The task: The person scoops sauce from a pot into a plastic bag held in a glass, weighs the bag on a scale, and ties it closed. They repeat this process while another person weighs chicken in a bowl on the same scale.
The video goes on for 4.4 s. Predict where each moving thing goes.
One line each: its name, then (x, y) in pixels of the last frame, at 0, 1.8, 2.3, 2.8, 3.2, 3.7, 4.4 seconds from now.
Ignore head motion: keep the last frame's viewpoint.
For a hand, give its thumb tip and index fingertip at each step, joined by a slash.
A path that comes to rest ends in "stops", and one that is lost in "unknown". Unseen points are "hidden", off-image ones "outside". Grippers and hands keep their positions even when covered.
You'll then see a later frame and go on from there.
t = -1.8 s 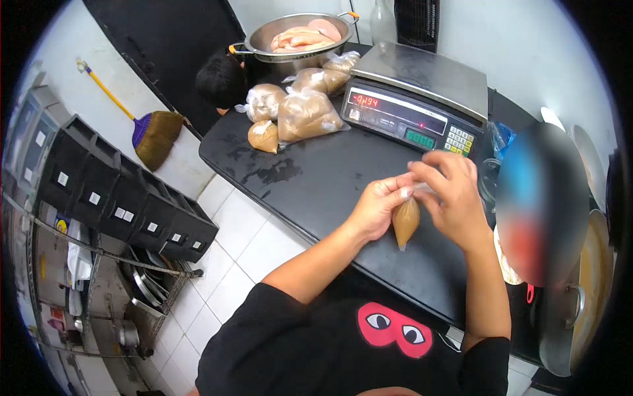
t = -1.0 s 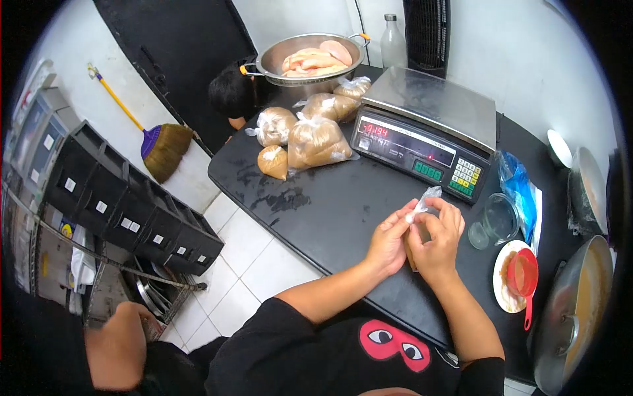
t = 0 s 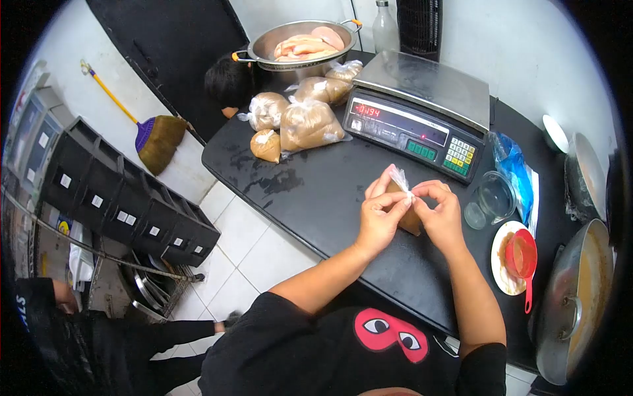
small bag of brown sauce: (408, 213) (310, 166) stops
left hand: (408, 201)/(410, 193) (295, 196)/(275, 172) unknown
right hand: (416, 202)/(416, 196) (393, 205)/(398, 195) unknown

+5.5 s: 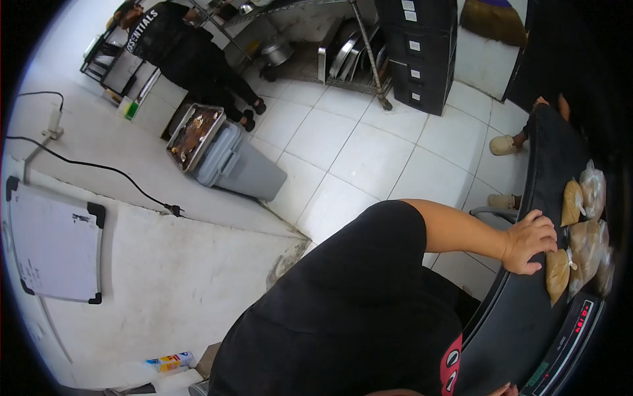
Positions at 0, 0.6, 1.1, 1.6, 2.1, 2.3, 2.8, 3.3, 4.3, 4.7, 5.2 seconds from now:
left hand: (533, 269)/(550, 253) (533, 268)/(551, 253) (533, 268)/(550, 253) (534, 267)/(551, 252) (533, 268)/(551, 253) (533, 267)/(552, 253) (538, 265)/(553, 252) (558, 285)/(578, 272) (564, 296)/(581, 291) (561, 312)/(573, 313) (534, 357)/(543, 358)
right hand: (512, 380)/(508, 388) (513, 382)/(508, 389) (513, 381)/(509, 389) (514, 384)/(510, 390) (511, 387)/(508, 393) (510, 388)/(508, 394) (505, 389)/(505, 392) (504, 391)/outside unknown

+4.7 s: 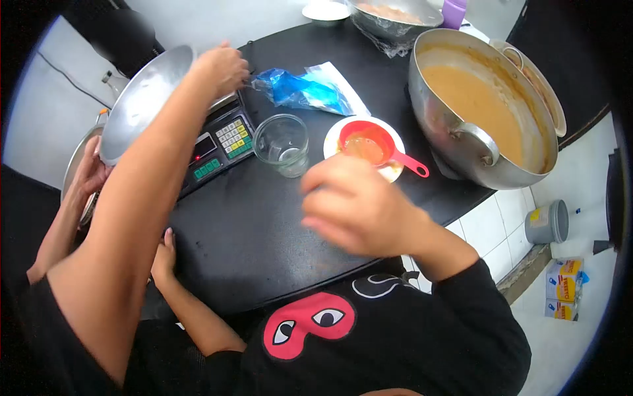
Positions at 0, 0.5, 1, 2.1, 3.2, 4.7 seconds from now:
blue pack of plastic bags: (302, 91) (302, 91) (302, 91) (309, 33) (313, 75) (312, 76)
left hand: (166, 229)/(154, 217) (192, 237)/(182, 226) (245, 239)/(244, 232) (259, 224)/(259, 218) (183, 240)/(165, 236) (142, 253)/(136, 235)
right hand: (315, 220)/(318, 208) (332, 68)/(335, 63) (272, 65)/(276, 58) (298, 4)/(301, 2) (320, 72)/(323, 66) (326, 70)/(326, 67)

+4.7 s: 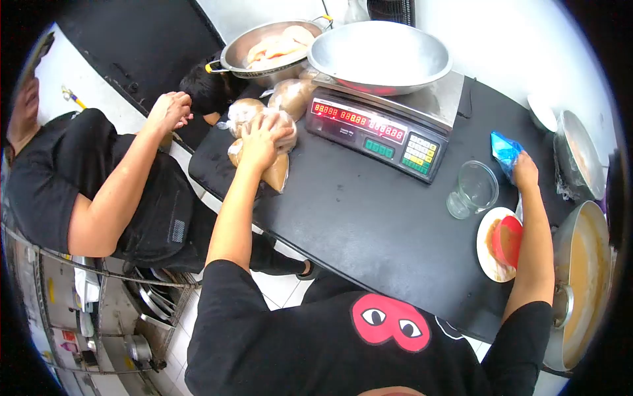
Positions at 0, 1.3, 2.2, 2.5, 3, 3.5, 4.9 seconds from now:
blue pack of plastic bags: (505, 153) (509, 148) (511, 157) (509, 155) (525, 146) (541, 136) (543, 144)
left hand: (278, 146)/(289, 130) (392, 250)/(396, 244) (395, 245)/(401, 243) (394, 247)/(399, 244) (394, 246)/(399, 244) (392, 242)/(397, 241) (556, 198)/(556, 178)
right hand: (519, 160)/(519, 158) (521, 151)/(522, 149) (521, 169)/(521, 168) (523, 165)/(523, 163) (538, 152)/(539, 154) (556, 138)/(556, 135) (595, 154)/(593, 149)

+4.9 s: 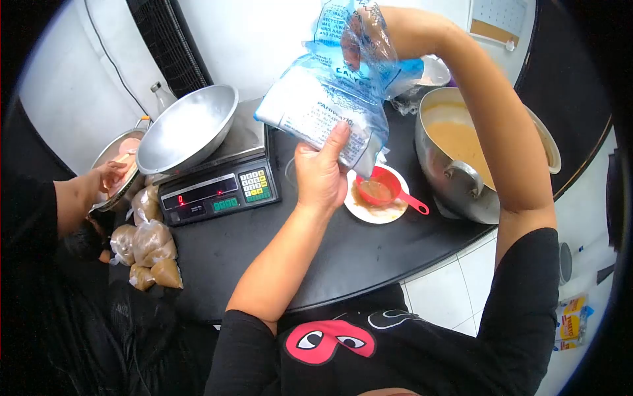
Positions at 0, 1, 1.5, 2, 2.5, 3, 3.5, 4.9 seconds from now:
blue pack of plastic bags: (331, 97) (318, 98) (310, 91) (380, 136) stops
clear drinking glass: (293, 172) (293, 172) (293, 172) (315, 177) (324, 222) (317, 224) stops
empty clear plastic bag: hidden hidden (371, 65) (344, 86) (330, 128) (295, 160) (326, 208) (252, 295)
left hand: (344, 124)/(340, 111) (291, 123)/(315, 108) (319, 91)/(320, 80) (322, 200)/(313, 139) (330, 251)/(321, 179) (266, 163)/(269, 142) (247, 185)/(243, 189) (200, 298)/(173, 246)
right hand: (359, 59)/(358, 57) (337, 19)/(333, 18) (346, 30)/(346, 26) (363, 71)/(366, 69) (361, 97)/(360, 100) (313, 128)/(311, 142) (394, 163)/(338, 164) (288, 305)/(290, 304)

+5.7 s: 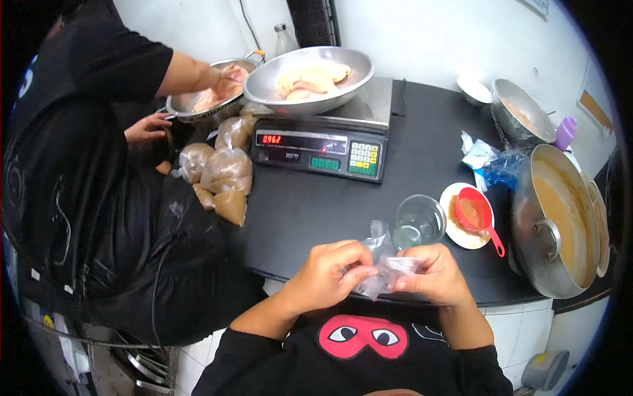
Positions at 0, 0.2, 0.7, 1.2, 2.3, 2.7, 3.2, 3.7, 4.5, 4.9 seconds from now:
clear drinking glass: (419, 222) (419, 222) (419, 222) (419, 222) (419, 222) (419, 222) (419, 222) (419, 222) (413, 234) (415, 236)
empty clear plastic bag: (384, 265) (390, 274) (390, 278) (412, 247) (468, 194) (490, 203) (425, 221) (433, 212) (451, 211) (450, 215)
left hand: (371, 272)/(368, 269) (382, 290)/(383, 259) (372, 272)/(373, 243) (408, 283)/(413, 278) (488, 261)/(494, 241) (458, 278)/(477, 266) (402, 231)/(413, 195) (406, 222)/(417, 181) (408, 218)/(412, 210) (410, 232)/(411, 216)
right hand: (393, 285)/(395, 280) (393, 284)/(401, 280) (414, 279)/(424, 267) (434, 253)/(431, 235) (459, 194)/(458, 167) (469, 189)/(466, 159) (426, 234)/(426, 224) (425, 230)/(429, 225) (439, 231)/(440, 230) (433, 235)/(430, 231)

